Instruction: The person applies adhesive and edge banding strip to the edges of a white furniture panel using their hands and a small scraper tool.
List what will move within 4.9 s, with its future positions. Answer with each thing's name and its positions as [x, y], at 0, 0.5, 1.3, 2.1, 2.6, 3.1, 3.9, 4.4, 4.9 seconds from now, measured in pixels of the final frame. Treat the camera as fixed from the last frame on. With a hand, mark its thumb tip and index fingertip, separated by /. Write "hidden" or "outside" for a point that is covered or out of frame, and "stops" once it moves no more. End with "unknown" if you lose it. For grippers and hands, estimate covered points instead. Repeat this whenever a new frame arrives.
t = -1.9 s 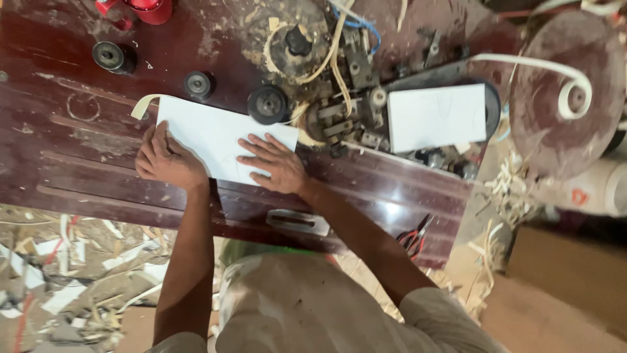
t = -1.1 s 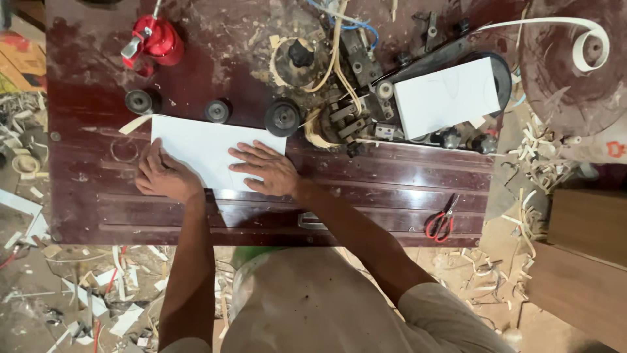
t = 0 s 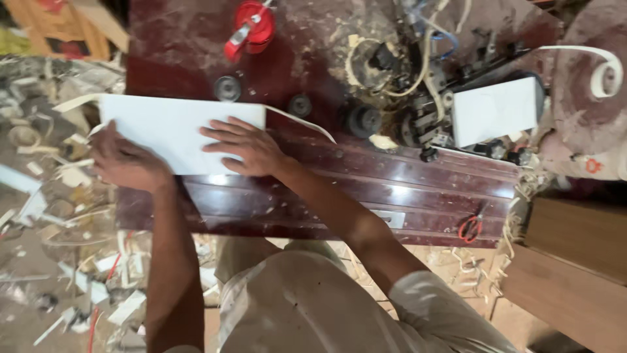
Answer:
white furniture panel: [181, 135] [112, 150] [254, 195] [259, 203] [270, 195] [276, 185] [272, 199] [244, 213] [229, 215]
slotted metal scraper blade: [386, 219] [386, 219] [386, 219] [386, 219] [386, 219] [386, 219] [386, 219] [372, 223] [372, 222]
long white edge banding strip: [186, 99] [115, 115] [258, 192] [262, 201] [278, 195] [280, 183] [277, 198] [249, 211] [232, 214]
left hand: [115, 138]/[113, 124] [57, 169]/[64, 168] [236, 217]/[221, 193] [207, 200]/[201, 184] [219, 196]/[213, 183] [235, 190]/[226, 177] [235, 212]/[242, 193] [211, 223]/[211, 206] [219, 223]/[210, 208]
right hand: [225, 162]/[206, 149] [166, 158]/[130, 127] [291, 204]/[298, 184] [312, 201]/[308, 187] [200, 175]/[199, 161] [311, 164]/[316, 151] [336, 183]/[329, 166] [372, 238]/[388, 215] [385, 233]/[393, 217]

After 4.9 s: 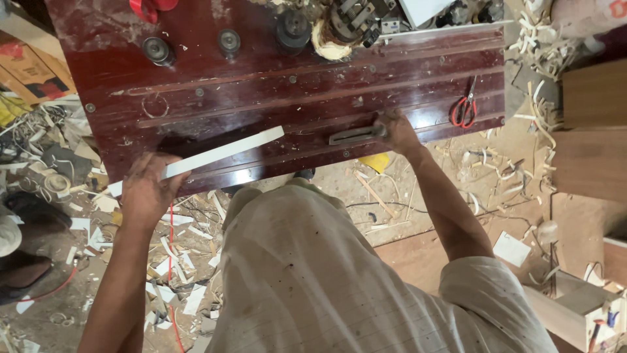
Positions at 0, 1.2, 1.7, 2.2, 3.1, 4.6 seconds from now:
white furniture panel: [196, 162] [195, 164] [186, 163] [188, 166] [182, 175] [173, 171]
slotted metal scraper blade: [357, 134] [283, 157] [282, 154] [282, 146] [333, 111] [281, 158]
long white edge banding strip: [198, 160] [197, 162] [188, 162] [189, 165] [175, 204] [173, 170]
left hand: [189, 171]/[175, 160] [294, 164]/[259, 131] [283, 145]/[256, 141] [280, 142]/[257, 135] [172, 192]/[174, 183] [248, 150]/[233, 124]
right hand: [375, 141]/[378, 122] [281, 165]/[285, 144] [275, 162]/[283, 148] [279, 159]/[284, 142] [314, 121]/[320, 114] [283, 168]/[279, 147]

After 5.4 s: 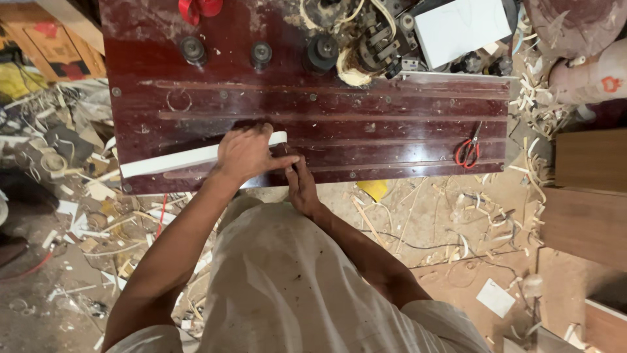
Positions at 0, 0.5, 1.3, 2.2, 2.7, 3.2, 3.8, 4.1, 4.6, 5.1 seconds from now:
white furniture panel: [196, 157] [195, 160] [190, 160] [218, 171] [203, 180] [201, 180] [197, 183] [200, 183] [208, 185] [230, 209]
slotted metal scraper blade: [290, 159] [286, 143] [281, 142] [271, 153] [294, 162] [288, 160] [283, 153] [289, 152] [323, 143] [323, 143]
long white edge banding strip: [198, 155] [195, 158] [190, 160] hidden hidden hidden hidden hidden hidden [204, 192]
left hand: [297, 161]/[265, 132] [290, 148]/[268, 142] [265, 156]/[261, 136] [174, 163]/[140, 157] [225, 170]/[199, 154] [279, 162]/[258, 139] [280, 165]/[259, 141] [275, 163]/[260, 142] [273, 152]/[263, 145] [239, 156]/[237, 155]
right hand: [290, 170]/[288, 152] [286, 158]/[285, 147] [266, 155]/[273, 130] [273, 166]/[270, 148] [293, 172]/[299, 145] [289, 172]/[283, 143] [287, 166]/[270, 143] [296, 168]/[278, 146] [283, 175]/[280, 168] [259, 176]/[254, 167]

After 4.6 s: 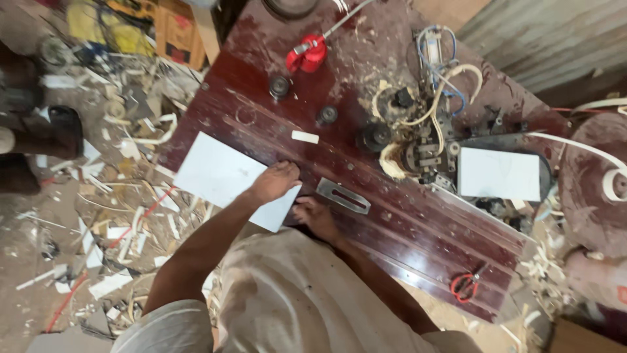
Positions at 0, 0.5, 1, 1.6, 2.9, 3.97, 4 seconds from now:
white furniture panel: [233, 179] [242, 208] [221, 217] [315, 203] [266, 185] [291, 192] [290, 190]
slotted metal scraper blade: [344, 196] [344, 196] [344, 196] hidden [352, 201] [366, 203] [365, 202]
long white edge banding strip: hidden [231, 182] [113, 188] hidden hidden hidden hidden
left hand: [300, 184]/[295, 174] [276, 170]/[274, 168] [30, 161]/[77, 163] outside [197, 148]/[198, 145] [226, 147]/[237, 156] [227, 147]/[237, 155]
right hand: [296, 207]/[297, 200] [281, 195]/[281, 185] [278, 220]/[283, 204] [372, 207]/[372, 198] [356, 214]/[361, 195] stops

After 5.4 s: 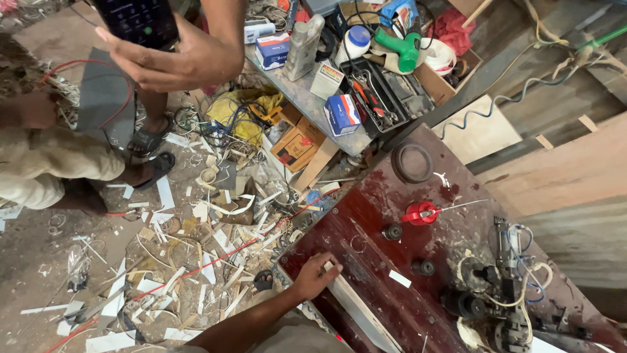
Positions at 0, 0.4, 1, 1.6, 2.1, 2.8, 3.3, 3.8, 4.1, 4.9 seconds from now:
white furniture panel: [362, 314] [360, 307] [343, 301] [320, 287] [316, 286] stops
slotted metal scraper blade: hidden hidden [403, 352] outside [372, 352] outside outside outside [360, 343] [364, 346]
left hand: [340, 268]/[336, 268] [339, 264]/[337, 263] [310, 252]/[314, 243] [294, 227]/[297, 239] [288, 226]/[292, 237] [285, 225]/[287, 238] stops

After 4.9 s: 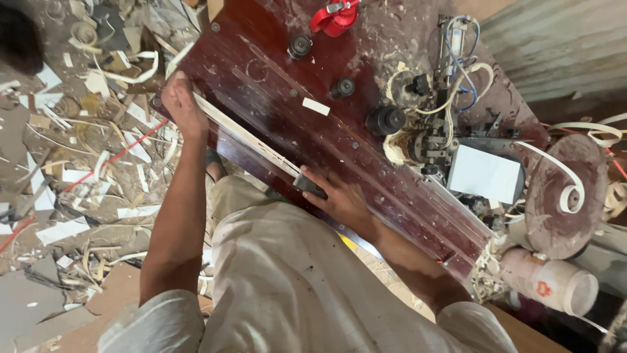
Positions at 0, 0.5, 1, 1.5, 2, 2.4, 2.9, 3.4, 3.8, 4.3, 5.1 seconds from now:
slotted metal scraper blade: [311, 186] [285, 169] [296, 182] [299, 175] [282, 168] [271, 163] [282, 166] [271, 159] [265, 152] [259, 147] [280, 168]
left hand: [179, 76]/[188, 96] [177, 77]/[188, 94] [176, 80]/[189, 98] [175, 80]/[186, 92] [193, 81]/[198, 99] [193, 81]/[200, 100] [191, 80]/[200, 97] [189, 81]/[203, 100] [193, 80]/[201, 99] stops
right hand: [306, 197]/[303, 166] [283, 183]/[280, 151] [291, 192]/[288, 161] [292, 187]/[289, 155] [281, 182]/[278, 150] [273, 177]/[270, 146] [280, 177]/[278, 147] [269, 171]/[266, 139] [263, 165]/[262, 132] [260, 162]/[257, 129] [272, 178]/[270, 144]

